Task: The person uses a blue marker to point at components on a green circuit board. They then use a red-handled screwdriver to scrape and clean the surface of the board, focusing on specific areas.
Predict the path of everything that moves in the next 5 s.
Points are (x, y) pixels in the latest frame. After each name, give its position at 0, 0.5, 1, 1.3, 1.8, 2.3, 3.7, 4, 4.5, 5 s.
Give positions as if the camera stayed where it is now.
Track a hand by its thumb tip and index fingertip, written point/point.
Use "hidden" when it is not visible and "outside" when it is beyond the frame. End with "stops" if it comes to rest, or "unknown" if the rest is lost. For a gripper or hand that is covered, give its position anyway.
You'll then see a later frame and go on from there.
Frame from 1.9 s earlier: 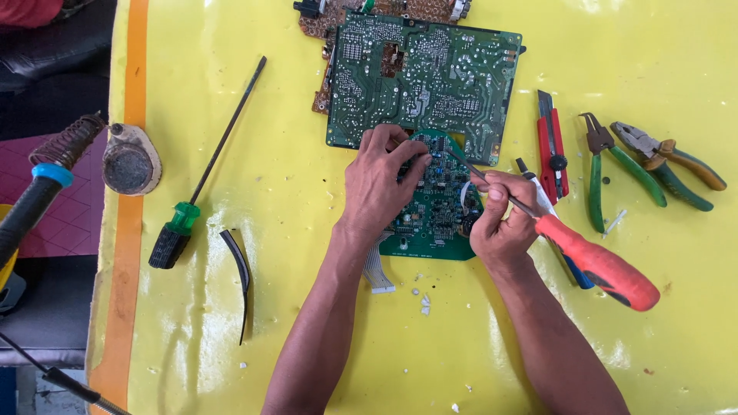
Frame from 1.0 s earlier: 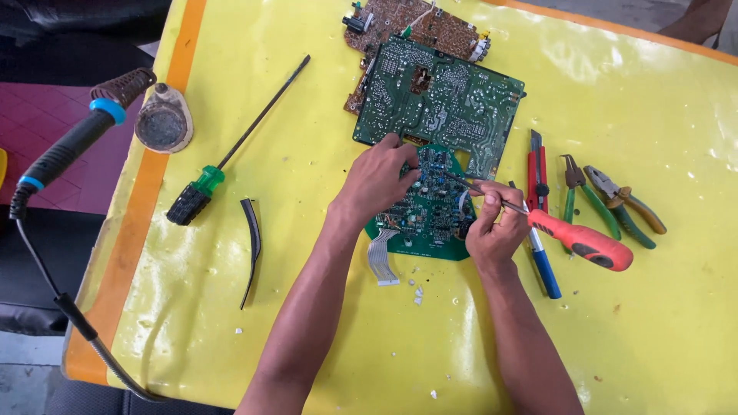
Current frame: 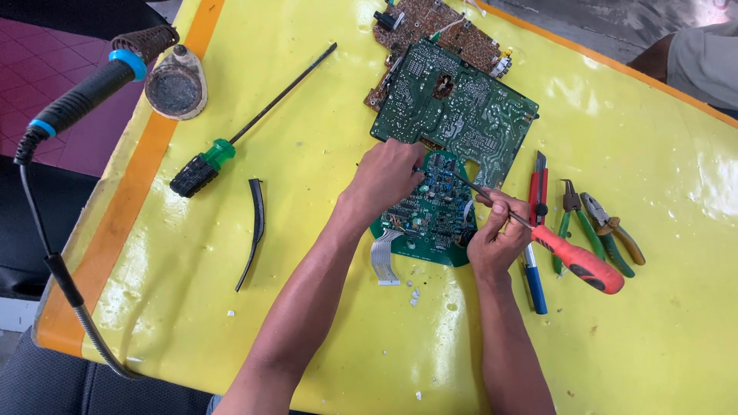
red-handled screwdriver: (547, 239) (547, 254) (527, 245) (530, 246) (521, 252) (526, 252) (536, 258) (534, 250) (543, 259) (544, 249)
left hand: (419, 178)/(419, 167) (420, 171)/(422, 168) (423, 169)/(426, 166) (422, 181)/(424, 170) (426, 175)/(427, 169) (427, 171)/(429, 170) (425, 189)/(430, 182) (436, 192)/(434, 183) (443, 185)/(440, 180) (441, 185)/(445, 183)
right hand: (500, 202)/(490, 195) (502, 209)/(491, 202) (482, 208)/(474, 200) (484, 209)/(474, 200) (481, 212)/(474, 205) (485, 211)/(475, 206) (494, 216)/(483, 208) (495, 211)/(479, 205) (503, 215)/(489, 210) (504, 213)/(489, 210)

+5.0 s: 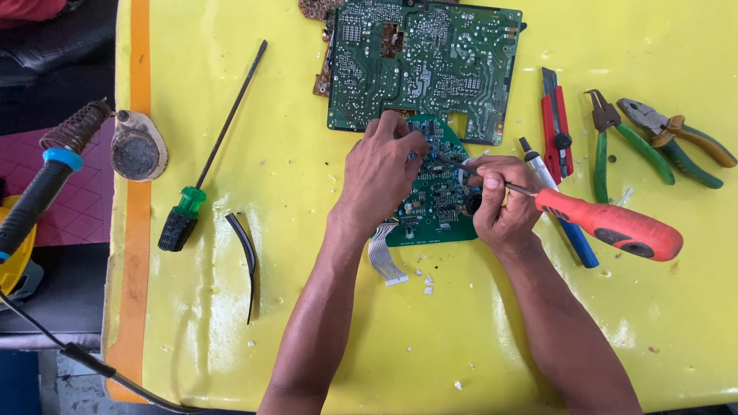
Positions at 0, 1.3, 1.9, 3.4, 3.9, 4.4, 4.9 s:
red-handled screwdriver: (557, 204) (554, 213) (537, 219) (536, 225) (530, 213) (551, 214) (545, 205)
left hand: (417, 160)/(421, 156) (417, 157)/(416, 154) (419, 178)/(413, 156) (417, 157)/(410, 152) (417, 157)/(410, 152) (402, 151)/(402, 147) (400, 144)/(402, 145)
right hand: (493, 174)/(479, 173) (493, 174)/(482, 171) (480, 185)/(472, 184) (482, 181)/(475, 171) (477, 172)/(473, 167) (493, 178)/(482, 171) (485, 170)/(475, 165)

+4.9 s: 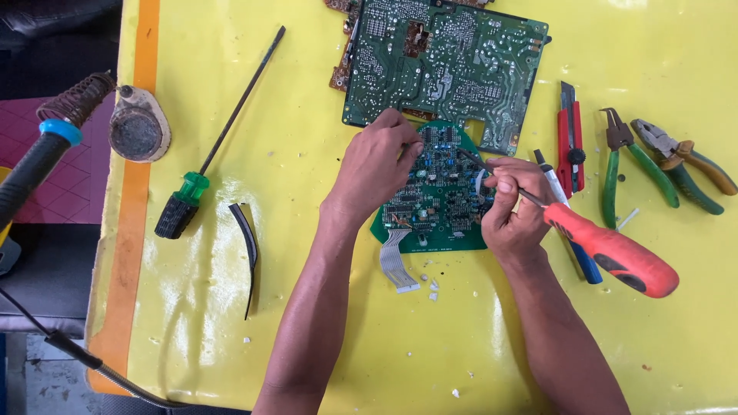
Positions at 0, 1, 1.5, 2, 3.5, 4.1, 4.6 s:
red-handled screwdriver: (564, 219) (557, 214) (572, 217) (549, 225) (536, 245) (569, 230) (565, 232)
left hand: (419, 146)/(419, 146) (441, 154)/(432, 150) (412, 166)/(420, 148) (412, 164)/(414, 158) (408, 183)/(410, 162) (412, 193)/(411, 162) (404, 185)/(410, 162)
right hand: (507, 179)/(494, 173) (500, 171)/(491, 168) (506, 180)/(494, 174) (483, 192)/(472, 191) (475, 211)/(471, 211) (506, 201)/(495, 200) (502, 197)/(493, 198)

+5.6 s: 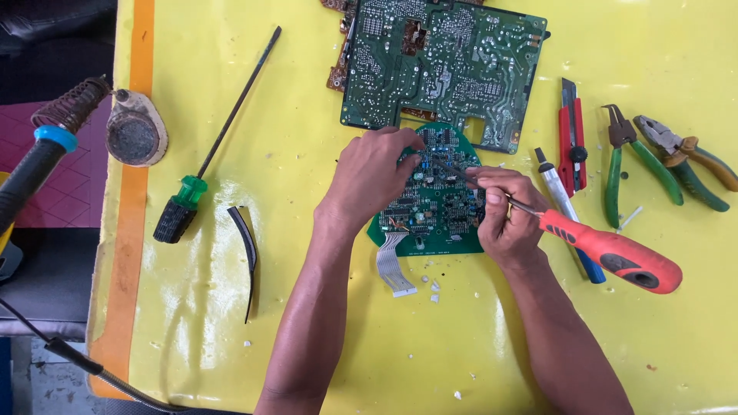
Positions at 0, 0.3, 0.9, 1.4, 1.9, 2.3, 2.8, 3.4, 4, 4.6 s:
red-handled screwdriver: (560, 227) (555, 234) (559, 233) (552, 237) (559, 231) (559, 224) (547, 253) (540, 248) stops
right hand: (492, 189)/(479, 183) (489, 192)/(478, 186) (493, 194)/(478, 188) (487, 195)/(475, 187) (493, 195)/(479, 187) (468, 176)/(463, 173) (459, 182)/(459, 182) (451, 184)/(452, 184) (452, 181)/(455, 181) (456, 180)/(457, 180)

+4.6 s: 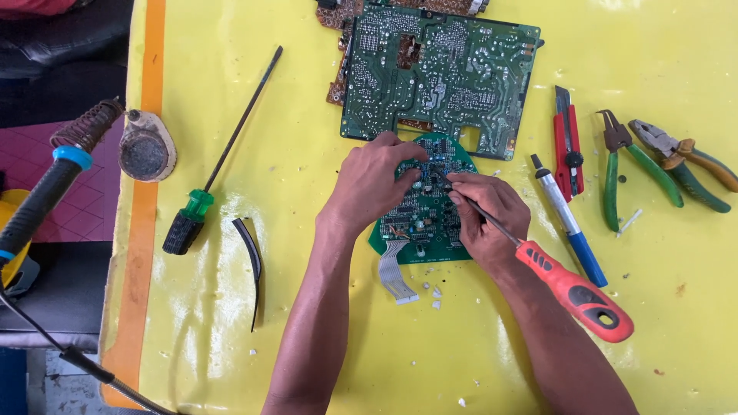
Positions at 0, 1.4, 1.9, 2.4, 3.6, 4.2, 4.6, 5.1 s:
red-handled screwdriver: (536, 258) (578, 235) (555, 242) (574, 232) (570, 217) (571, 223) (554, 229) (557, 229)
left hand: (413, 170)/(424, 158) (420, 204)/(434, 182) (435, 196)/(434, 179) (433, 196)/(432, 180) (427, 184)/(430, 176) (426, 178)/(428, 164) (428, 176)/(433, 166) (432, 177)/(426, 168)
right hand: (451, 190)/(452, 190) (483, 181)/(481, 181) (474, 180)/(477, 179) (483, 175)/(480, 174) (472, 173)/(470, 175) stops

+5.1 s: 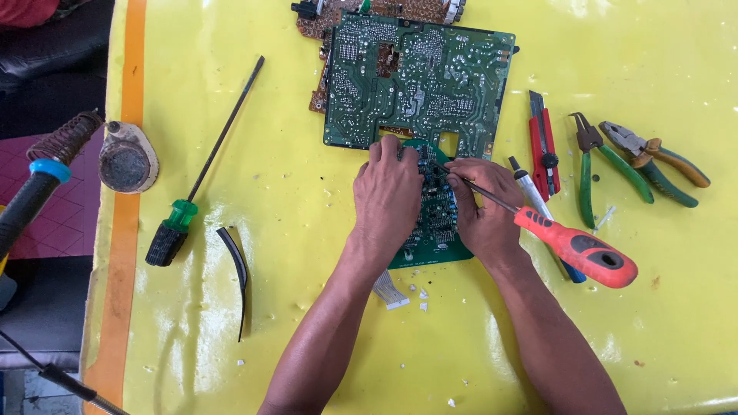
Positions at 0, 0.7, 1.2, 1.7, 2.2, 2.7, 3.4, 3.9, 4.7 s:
red-handled screwdriver: (535, 224) (529, 239) (532, 224) (538, 220) (541, 229) (544, 216) (539, 223) (537, 224) (559, 223)
left hand: (415, 178)/(409, 169) (409, 167)/(402, 163) (400, 168)/(396, 162) (400, 168)/(391, 162) (404, 175)/(395, 161) (413, 183)/(405, 172) (407, 208)/(408, 175) (402, 190)/(409, 176) (411, 185)/(416, 177)

